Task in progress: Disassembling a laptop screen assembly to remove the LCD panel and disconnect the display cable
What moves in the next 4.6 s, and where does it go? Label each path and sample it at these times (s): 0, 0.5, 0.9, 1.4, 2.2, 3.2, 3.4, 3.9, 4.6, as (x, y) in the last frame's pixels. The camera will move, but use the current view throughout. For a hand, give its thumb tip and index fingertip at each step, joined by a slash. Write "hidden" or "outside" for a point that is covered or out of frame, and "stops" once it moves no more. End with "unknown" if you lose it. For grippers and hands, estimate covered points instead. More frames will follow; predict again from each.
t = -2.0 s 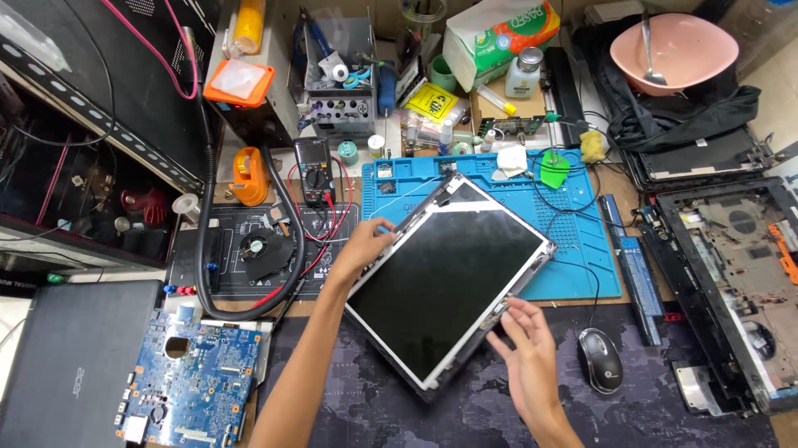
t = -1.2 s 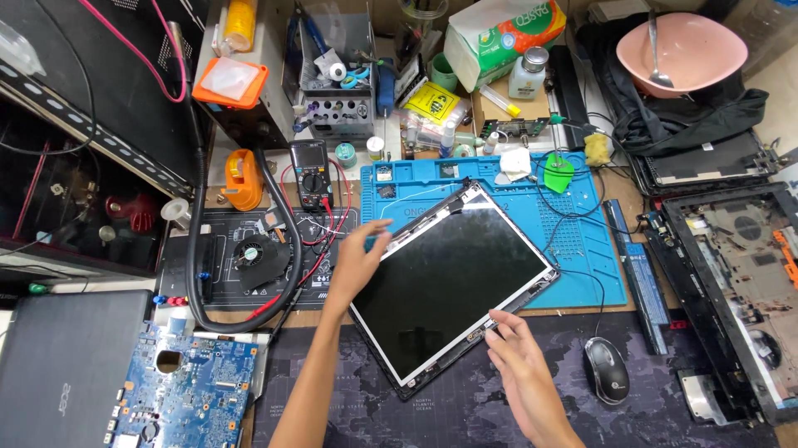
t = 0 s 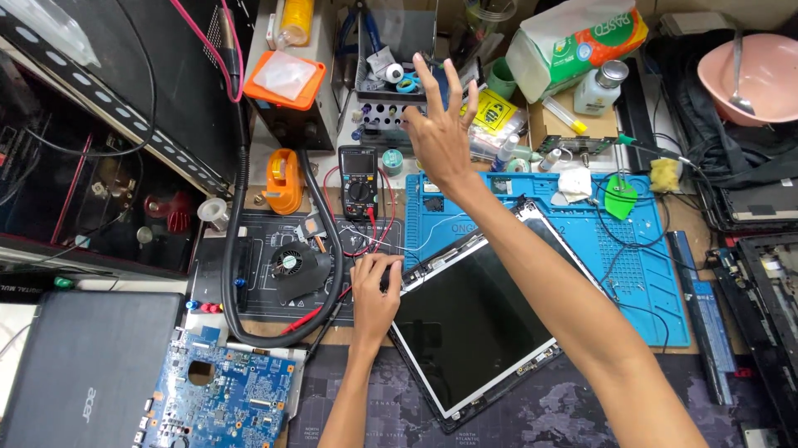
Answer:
metal tweezers: hidden hidden (491, 234) (507, 312) (470, 253) (447, 249) (450, 247) (457, 244) (451, 254)
left hand: (397, 265)/(405, 261) (398, 264)/(406, 261) (396, 264)/(404, 260) (397, 265)/(405, 263) (397, 266)/(404, 263) (408, 274)/(412, 262) (413, 280)/(418, 265) (377, 273)/(370, 250) (396, 268)/(423, 264)
right hand: (405, 116)/(409, 124) (431, 133)/(432, 134) (486, 243)/(463, 235) (495, 287)/(482, 279) (465, 260)/(464, 248) (436, 263)/(438, 251) (439, 262)/(440, 249) (443, 260)/(443, 249) (441, 262)/(441, 256)

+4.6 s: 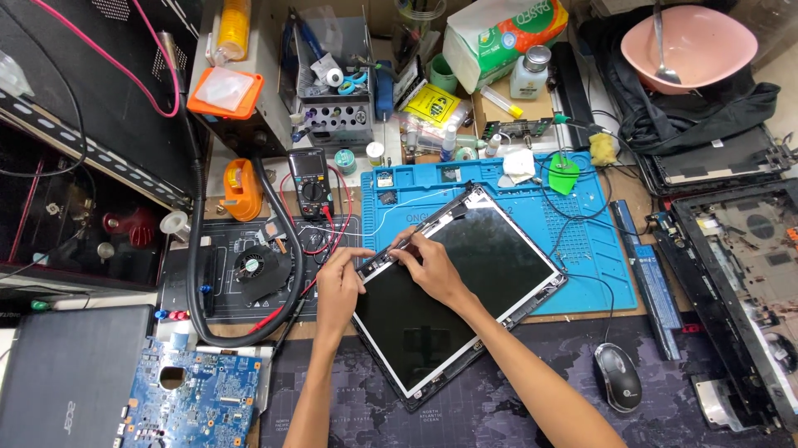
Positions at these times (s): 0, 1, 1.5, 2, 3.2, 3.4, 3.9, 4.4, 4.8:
metal tweezers: (401, 243) (403, 235) (401, 240) (402, 241) (400, 243) (401, 246) (396, 253) (395, 268) (396, 269)
left hand: (348, 260)/(373, 254) (374, 267)/(378, 262) (378, 269)/(382, 262) (379, 268)/(379, 267) stops
right hand: (392, 251)/(392, 246) (389, 253)/(390, 243) (390, 250)/(391, 244) (394, 248)/(395, 240) (390, 255)/(389, 248) (391, 256)/(390, 251) (389, 259)/(388, 256) (387, 266)/(383, 265) (391, 265)/(387, 268)

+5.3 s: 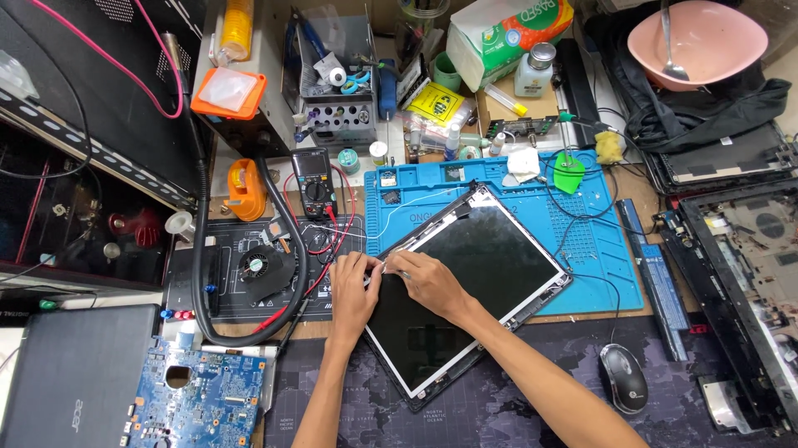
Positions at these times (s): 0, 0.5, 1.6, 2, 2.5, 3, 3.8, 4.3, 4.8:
metal tweezers: (397, 271) (396, 272) (402, 255) (416, 234) (419, 229) (418, 232) (479, 275) (488, 294) (484, 286)
left hand: (382, 267)/(378, 274) (381, 267)/(378, 275) (380, 267)/(378, 270) (381, 269)/(378, 265) (381, 268)/(384, 263) (384, 265)/(382, 256) (412, 296)/(415, 283) (415, 320)/(417, 309) (417, 311)/(416, 303)
right hand: (395, 267)/(390, 271) (397, 267)/(390, 273) (394, 257)/(392, 258) (408, 240)/(408, 233) (415, 232)/(417, 225) (413, 234)/(416, 228) (466, 283)/(468, 279) (467, 304)/(470, 296) (465, 294)/(465, 289)

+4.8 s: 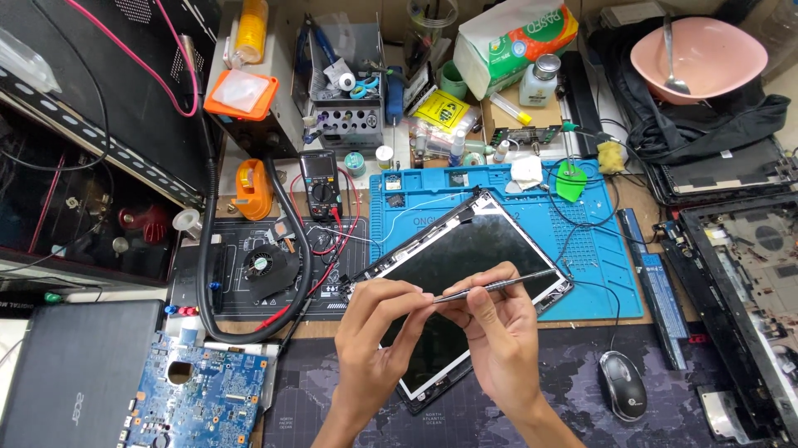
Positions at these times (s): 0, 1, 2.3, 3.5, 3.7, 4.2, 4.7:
metal tweezers: (494, 286) (460, 239) (460, 241) (460, 241) (459, 241) (447, 247) (419, 218)
left hand: (429, 308)/(429, 300) (375, 260)/(380, 259) (361, 245)/(370, 237) stops
right hand: (475, 294)/(475, 289) (460, 255)/(451, 241) (456, 257)/(450, 244) (449, 259)/(451, 237) (448, 259)/(451, 237) (441, 260)/(445, 254) (423, 235)/(426, 230)

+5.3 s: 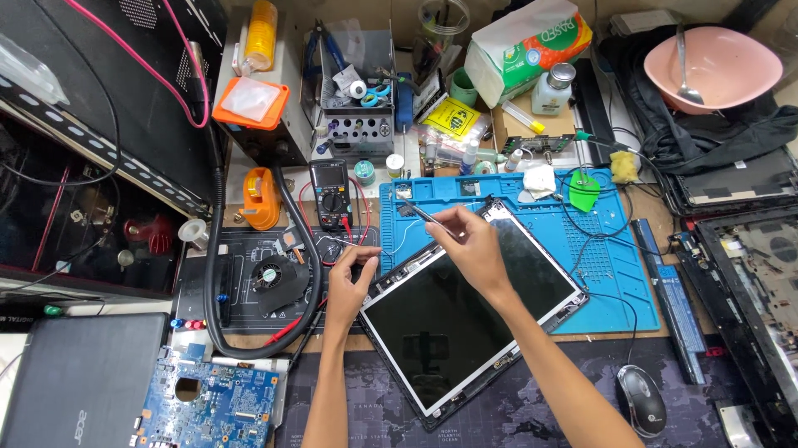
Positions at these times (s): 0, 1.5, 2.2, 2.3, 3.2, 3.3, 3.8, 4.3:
metal tweezers: (431, 220) (374, 145) hidden hidden hidden hidden hidden hidden
left hand: (376, 258)/(382, 250) (376, 257)/(382, 249) (377, 257)/(384, 249) (377, 257)/(384, 249) (378, 258)/(385, 250) (379, 258)/(386, 250) (383, 258)/(391, 254) (420, 265)/(417, 256)
right hand: (425, 228)/(430, 220) (376, 147)/(376, 147) (364, 131)/(363, 132) (365, 128)/(363, 129) (376, 149)/(376, 132) (383, 171)/(386, 148) (494, 315)/(496, 296) (544, 351)/(547, 332)

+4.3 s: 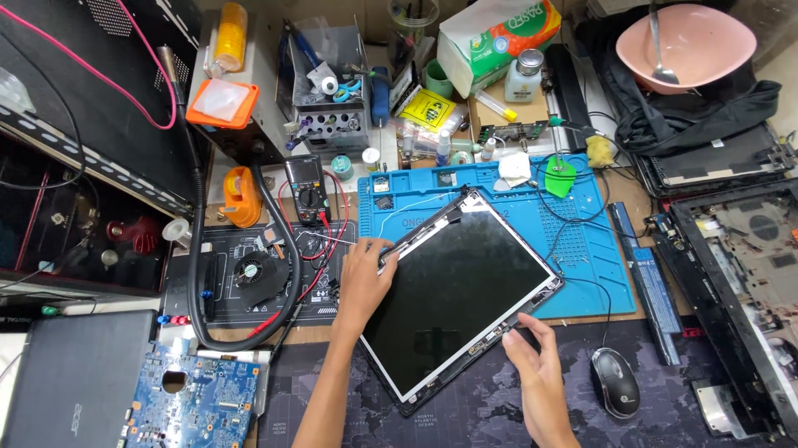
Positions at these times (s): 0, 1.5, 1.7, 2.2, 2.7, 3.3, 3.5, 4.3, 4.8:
LCD panel: (451, 297) (446, 323) (449, 321) (455, 296) (454, 292) stops
black laptop lid cover: (451, 300) (444, 329) (446, 329) (452, 305) (457, 299) (451, 307) stops
left hand: (395, 256)/(393, 248) (394, 285)/(383, 290) (393, 298)/(377, 305) (399, 277)/(384, 289) (394, 274)/(381, 271) (418, 286)/(417, 268) (412, 286)/(416, 271) stops
right hand: (511, 335)/(518, 317) (531, 321)/(535, 299) (522, 296)/(529, 272) (497, 248)/(512, 232) (527, 254)/(516, 230) (491, 270)/(506, 247) (485, 270)/(505, 248) (501, 256)/(503, 245) (513, 251)/(506, 233)

